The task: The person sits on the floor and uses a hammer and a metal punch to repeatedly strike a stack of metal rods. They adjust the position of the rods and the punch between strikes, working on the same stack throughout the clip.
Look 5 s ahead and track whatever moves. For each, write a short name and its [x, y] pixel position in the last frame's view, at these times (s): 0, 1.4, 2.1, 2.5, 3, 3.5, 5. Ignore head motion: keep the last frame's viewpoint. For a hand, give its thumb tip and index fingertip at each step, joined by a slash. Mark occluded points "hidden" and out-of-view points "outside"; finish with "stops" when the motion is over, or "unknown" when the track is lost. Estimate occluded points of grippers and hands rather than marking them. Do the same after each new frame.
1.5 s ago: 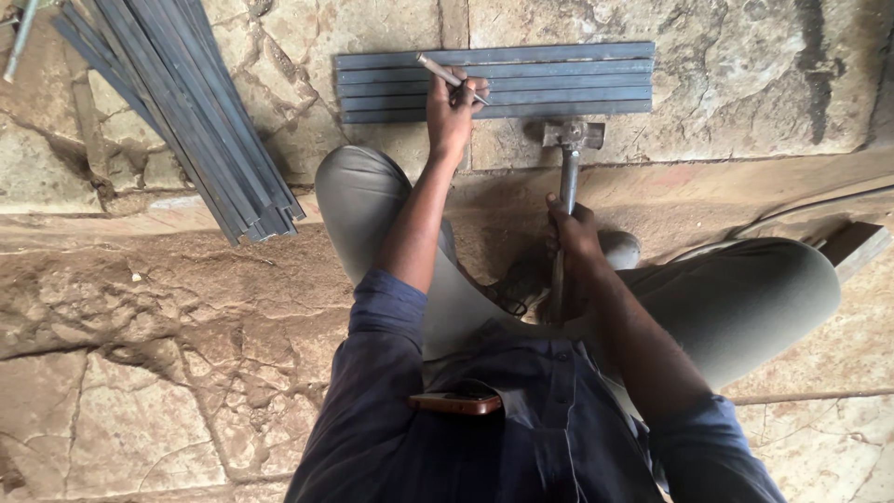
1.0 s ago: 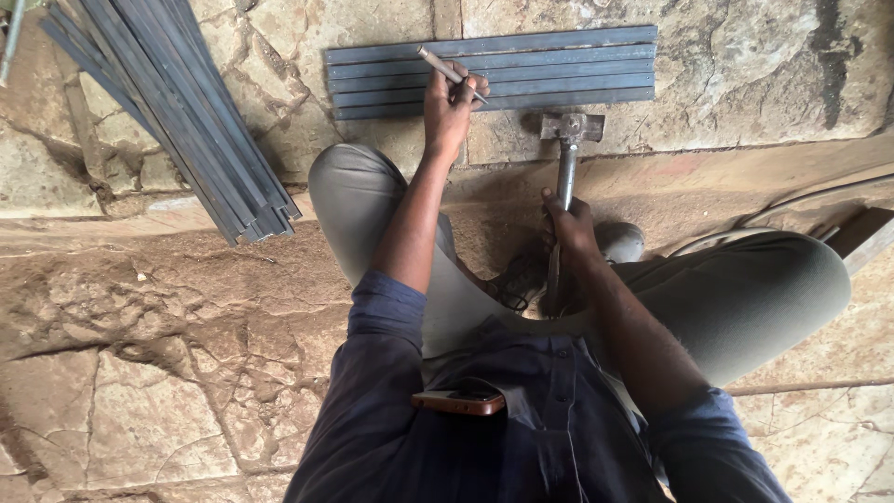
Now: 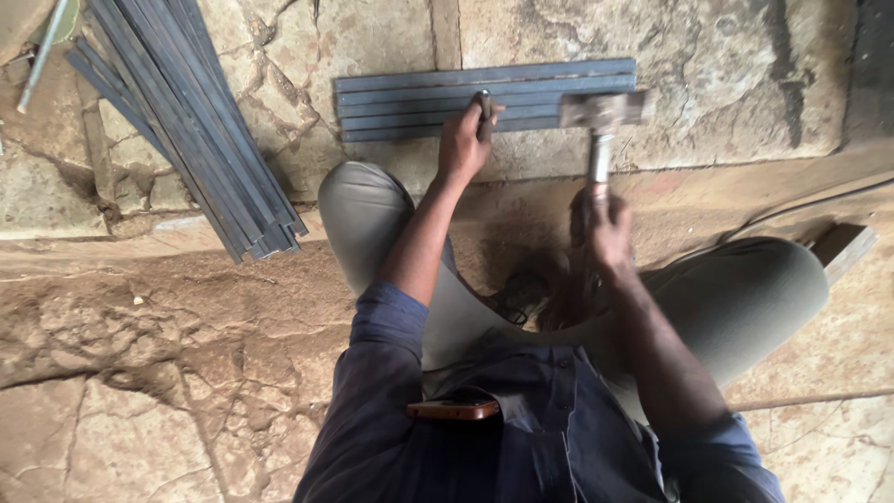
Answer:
steel hammer: [599, 165] [556, 255] [523, 294] [514, 288] [513, 286] [514, 282] [519, 274]
metal punch: [485, 115] [445, 148] [427, 166] [388, 163] [393, 158] [392, 139] [408, 145]
left hand: [493, 114]/[496, 106] [455, 160]/[445, 153] [440, 157]/[418, 147] [394, 154]/[383, 145] [415, 148]/[388, 142] [432, 143]/[396, 130] [422, 133]/[408, 91]
right hand: [594, 185]/[583, 204] [535, 262]/[539, 268] [514, 302]/[508, 282] [507, 321]/[509, 296] [507, 320]/[509, 295] [505, 318]/[509, 294] [511, 312]/[518, 291]

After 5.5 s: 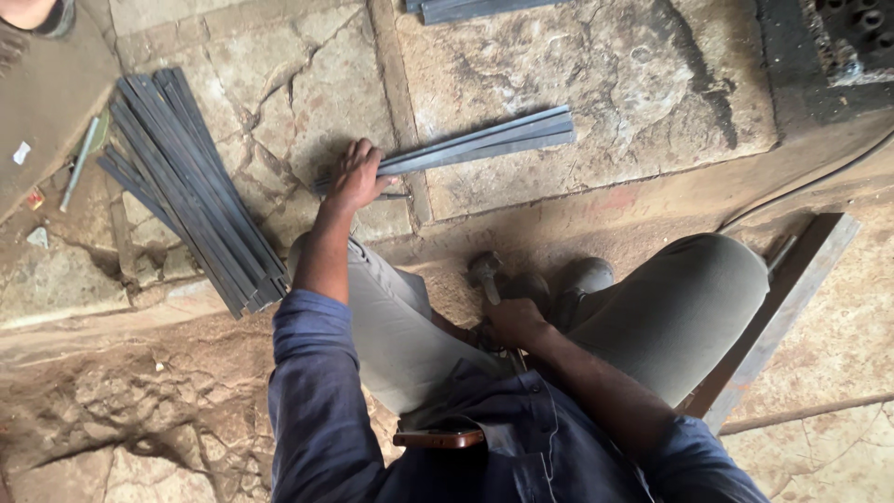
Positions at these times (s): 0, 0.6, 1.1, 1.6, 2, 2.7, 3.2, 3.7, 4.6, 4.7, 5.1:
steel hammer: [493, 295] [497, 296] [497, 299] [502, 297] [509, 296] [509, 293] [504, 297] [496, 317] [494, 306] [495, 305] [503, 309]
bunch of flat blue-grey metal strips: [447, 152] [441, 164] [484, 128] outside outside outside [568, 5] hidden hidden hidden hidden
left hand: [393, 181]/[379, 159] [391, 191]/[382, 168] [421, 164]/[414, 145] [514, 28]/outside [531, 38]/outside [564, 12]/outside [455, 161]/[431, 134] [302, 270]/[250, 258] [278, 268]/[243, 262] [272, 268]/[248, 260] [274, 249]/[259, 242]
right hand: [487, 329]/[494, 316] [490, 328]/[496, 317] [489, 331]/[493, 320] [487, 330]/[499, 312] [497, 331]/[508, 314] [503, 330]/[505, 296] [496, 333]/[501, 312] [483, 348]/[492, 324] [484, 338]/[488, 312] [486, 337]/[489, 310] [494, 321]/[497, 295]

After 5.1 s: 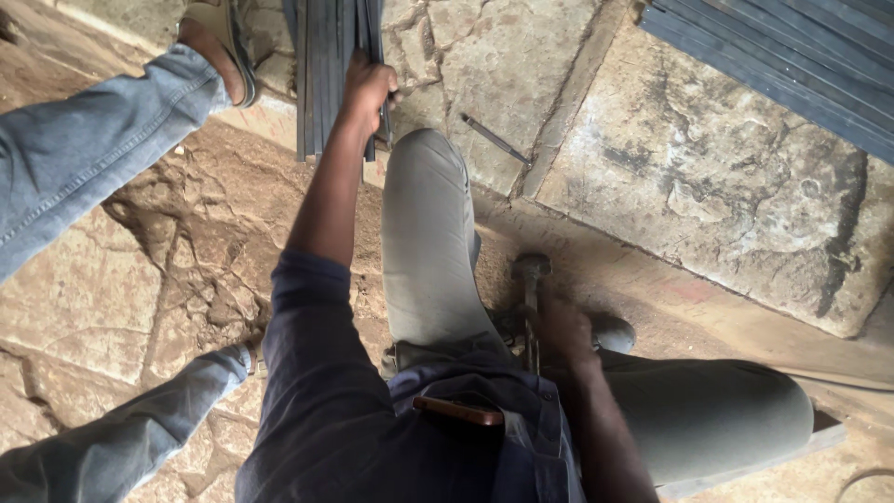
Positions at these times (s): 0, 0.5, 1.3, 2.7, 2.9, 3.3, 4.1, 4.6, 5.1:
steel hammer: [531, 300] [541, 316] stops
bunch of flat blue-grey metal strips: [370, 31] [611, 130] [726, 258] [725, 223] stops
left hand: [393, 81]/[382, 61] [539, 229]/[555, 188] [642, 237]/[640, 208] [583, 157]/[590, 140] [585, 158]/[594, 137] [591, 158]/[599, 130] [601, 154]/[603, 119] [596, 158]/[595, 142] [590, 158]/[588, 146]
right hand: [524, 308]/[540, 288] [698, 224]/[672, 205] [740, 264]/[738, 244] [706, 224]/[750, 200] [695, 225]/[739, 197] [700, 221]/[738, 193] [706, 210]/[735, 185] [704, 228]/[721, 219] [706, 230]/[713, 225]

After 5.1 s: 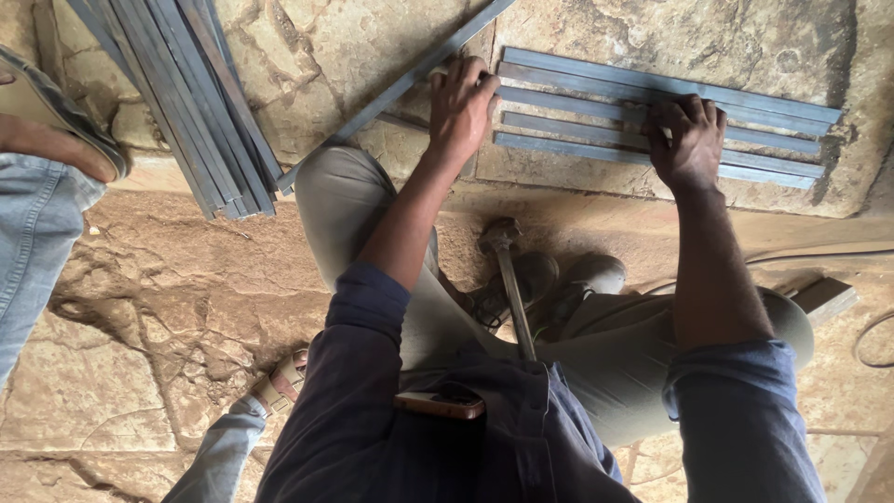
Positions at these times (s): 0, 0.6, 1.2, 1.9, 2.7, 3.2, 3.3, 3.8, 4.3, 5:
single flat blue-grey metal strip: [397, 89] [397, 89] [397, 89] [397, 89] [397, 89] [397, 89] [397, 89] [401, 91] [523, 126] [616, 161]
left hand: [499, 96]/[491, 84] [494, 101]/[485, 88] [498, 112]/[495, 96] [490, 104]/[485, 90] [489, 100]/[483, 93] [492, 109]/[487, 105] [491, 109]/[486, 104] [445, 77]/[429, 49] [531, 117]/[543, 113] [568, 165]/[599, 144]
right hand: [650, 127]/[656, 118] [646, 135]/[654, 121] [641, 129]/[648, 117] [630, 139]/[635, 129] [624, 162]/[631, 145] [622, 148]/[634, 135] [625, 145]/[636, 133] [632, 138]/[642, 137] [589, 143]/[585, 127] [694, 167]/[680, 170]

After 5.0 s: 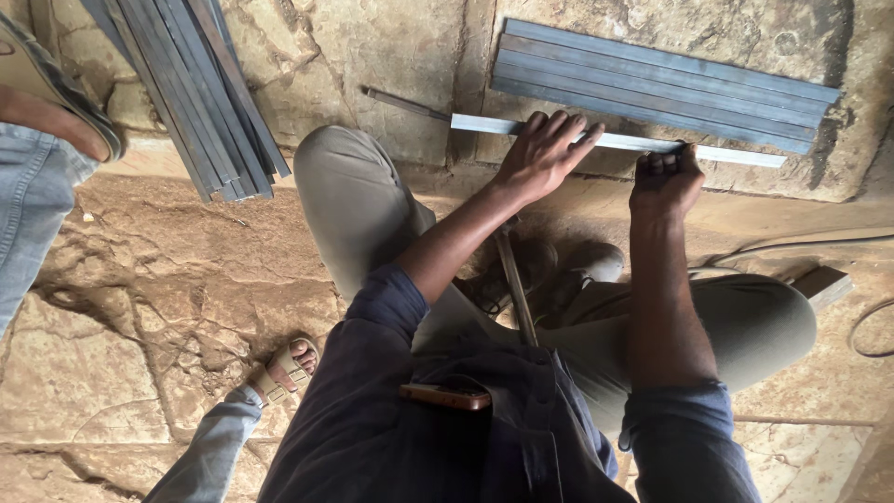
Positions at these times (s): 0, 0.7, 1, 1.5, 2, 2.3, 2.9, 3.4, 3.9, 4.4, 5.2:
steel hammer: [510, 268] [510, 268] [510, 268] [510, 268] [510, 268] [510, 268] [510, 268] [510, 268] [500, 263] [532, 235] [511, 215]
metal punch: [407, 105] [407, 105] [407, 105] [407, 105] [407, 105] [407, 105] [407, 105] [415, 116] [416, 74] [408, 45] outside
bunch of flat blue-grey metal strips: [659, 85] [659, 85] [659, 85] [659, 85] [657, 85] [663, 87] [666, 89] [650, 101] stops
single flat blue-grey metal strip: [617, 141] [632, 140] [627, 135] [639, 127] [641, 128] [647, 128] [653, 130] [636, 142] stops
left hand: [568, 147]/[600, 125] [572, 136]/[583, 118] [557, 132]/[577, 120] [574, 120]/[591, 112] [585, 124]/[597, 74] [595, 131]/[593, 41] [586, 129]/[585, 49] [414, 107]/[425, 90] [407, 80]/[399, 67] [429, 38]/[421, 24] outside
right hand: [695, 148]/[681, 152] [706, 152]/[705, 133] [699, 163]/[703, 149] [722, 159]/[713, 149] [723, 159]/[720, 149] [725, 160]/[732, 151] [686, 156]/[726, 148] [513, 249]/[519, 221] [487, 279]/[500, 233] [519, 262]/[536, 206] [498, 234]/[510, 214]

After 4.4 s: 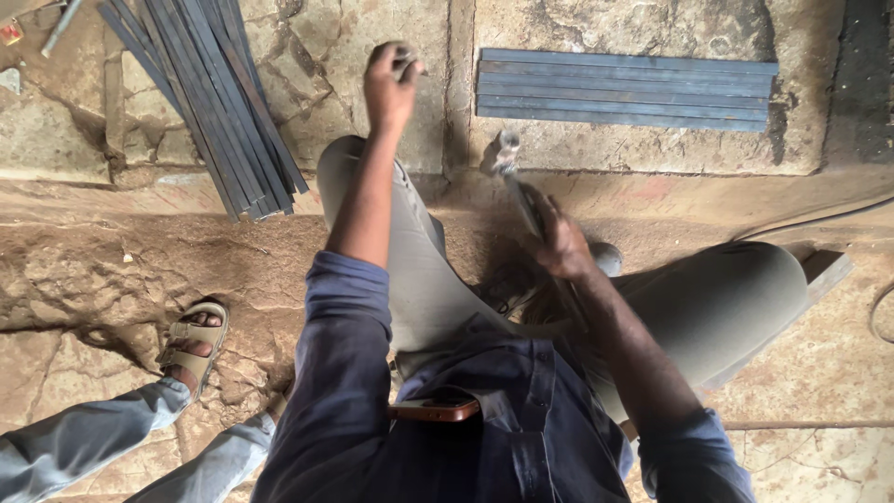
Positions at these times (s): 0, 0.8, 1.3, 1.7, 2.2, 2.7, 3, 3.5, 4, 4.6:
steel hammer: [531, 210] [511, 208] [517, 208] [511, 211] [514, 213] [513, 212] [510, 213] [481, 207] [487, 205] [478, 208]
metal punch: [402, 60] [431, 26] [442, 22] [462, 50] [457, 44] [460, 49] [460, 49] [439, 38] [437, 41] [429, 40]
left hand: [420, 60]/[412, 49] [443, 18]/[431, 10] [452, 30]/[443, 21] [465, 59]/[459, 46] [458, 53]/[456, 41] [463, 57]/[459, 43] [467, 56]/[463, 46] [460, 46]/[456, 35] [461, 50]/[460, 36] [452, 53]/[452, 41]
right hand: [523, 236]/[530, 183] [501, 218]/[510, 201] [504, 218]/[514, 202] [503, 221]/[512, 200] [504, 223]/[515, 200] [506, 223]/[514, 200] [506, 224]/[516, 203] [507, 225]/[509, 202] [506, 221]/[516, 197] [504, 226]/[508, 207]

